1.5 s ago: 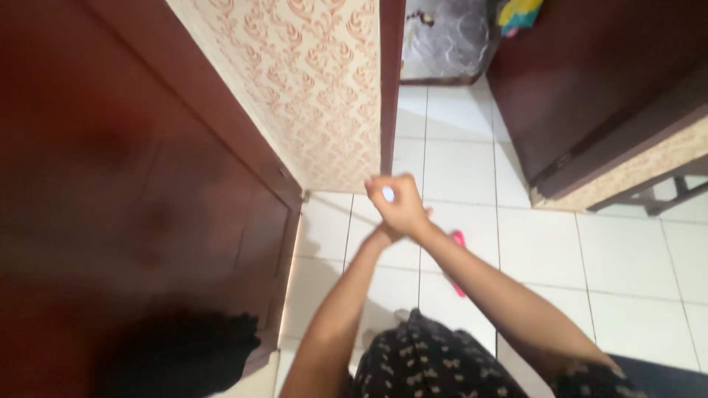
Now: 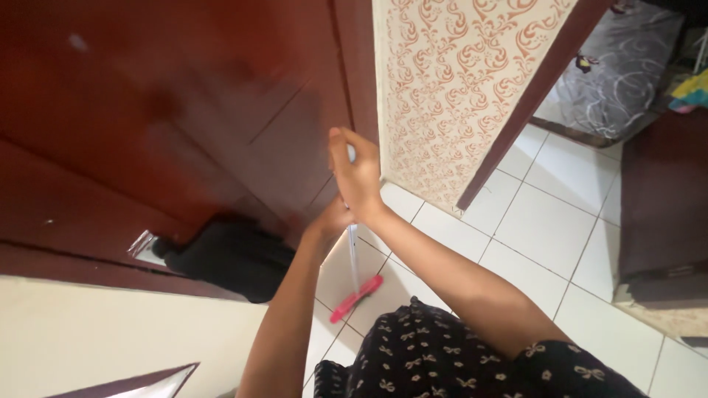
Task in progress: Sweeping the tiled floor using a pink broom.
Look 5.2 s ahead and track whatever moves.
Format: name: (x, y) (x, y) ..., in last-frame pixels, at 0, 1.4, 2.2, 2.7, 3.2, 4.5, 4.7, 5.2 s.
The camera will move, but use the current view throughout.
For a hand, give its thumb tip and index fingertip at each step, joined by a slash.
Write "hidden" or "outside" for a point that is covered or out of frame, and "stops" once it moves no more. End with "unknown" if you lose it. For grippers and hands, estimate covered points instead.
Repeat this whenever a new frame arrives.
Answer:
pink broom with white handle: (354, 254) (339, 223) (355, 234) (361, 245) (374, 239) (386, 208) (387, 219) (425, 231)
left hand: (370, 207)/(372, 183) (358, 222)/(351, 218) (382, 208)/(374, 180) (374, 203)/(376, 191) (389, 186)/(388, 175) (393, 202)/(389, 193) (398, 215)/(400, 213) (402, 214)/(406, 216)
right hand: (334, 131)/(331, 158) (340, 165)/(332, 175) (338, 161)/(346, 185) (326, 165)/(333, 184) (338, 143)/(345, 158) (380, 181)/(390, 197) (383, 196)/(393, 210) (451, 200)/(452, 222)

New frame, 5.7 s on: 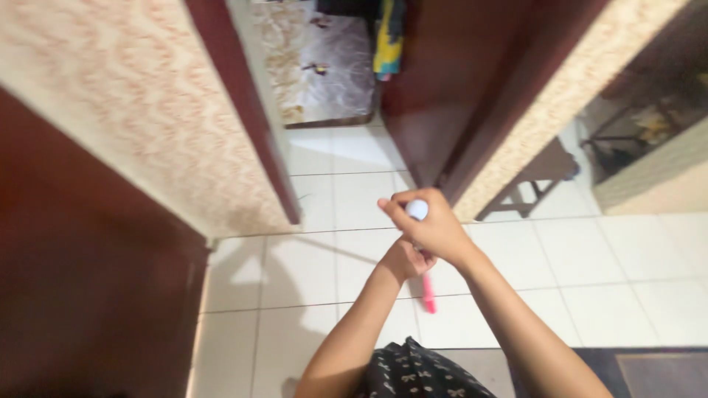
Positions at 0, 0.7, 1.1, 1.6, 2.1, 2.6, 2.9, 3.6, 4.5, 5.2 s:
pink broom with white handle: (425, 271) (390, 252) (358, 248) (523, 262) outside (643, 250) (548, 233) (437, 202) (355, 183) (364, 82)
left hand: (420, 228)/(432, 228) (382, 236)/(388, 236) (351, 242)/(357, 245) (501, 264)/(507, 268) (652, 275)/(649, 264) (588, 224)/(585, 222) (484, 212)/(492, 208) (401, 208)/(408, 210) (353, 177)/(358, 180) (364, 99)/(364, 97)
right hand: (380, 205)/(396, 223) (396, 199)/(400, 226) (387, 224)/(392, 246) (592, 221)/(583, 252) outside outside (641, 169)/(641, 192) (492, 133)/(492, 157) (409, 80)/(421, 105) (371, 84)/(373, 87)

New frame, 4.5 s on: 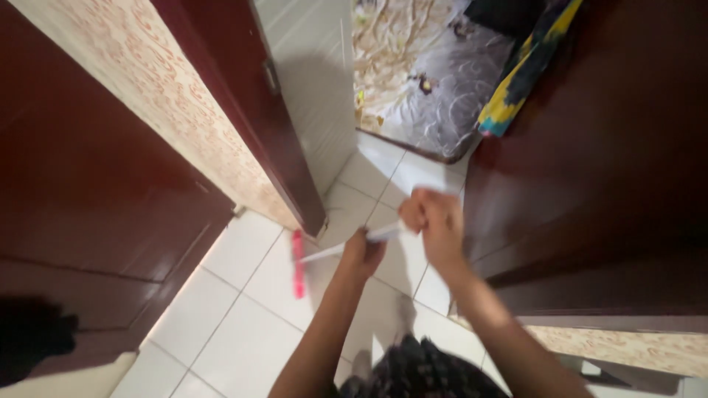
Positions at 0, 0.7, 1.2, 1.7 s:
pink broom with white handle: (343, 249) (423, 140) (396, 177) (377, 215)
left hand: (365, 228)/(368, 233) (421, 152)/(423, 150) (361, 166)/(367, 163) (344, 191)/(353, 188)
right hand: (424, 192)/(427, 224) (416, 153)/(419, 156) (366, 115)/(379, 132) (338, 138)/(349, 156)

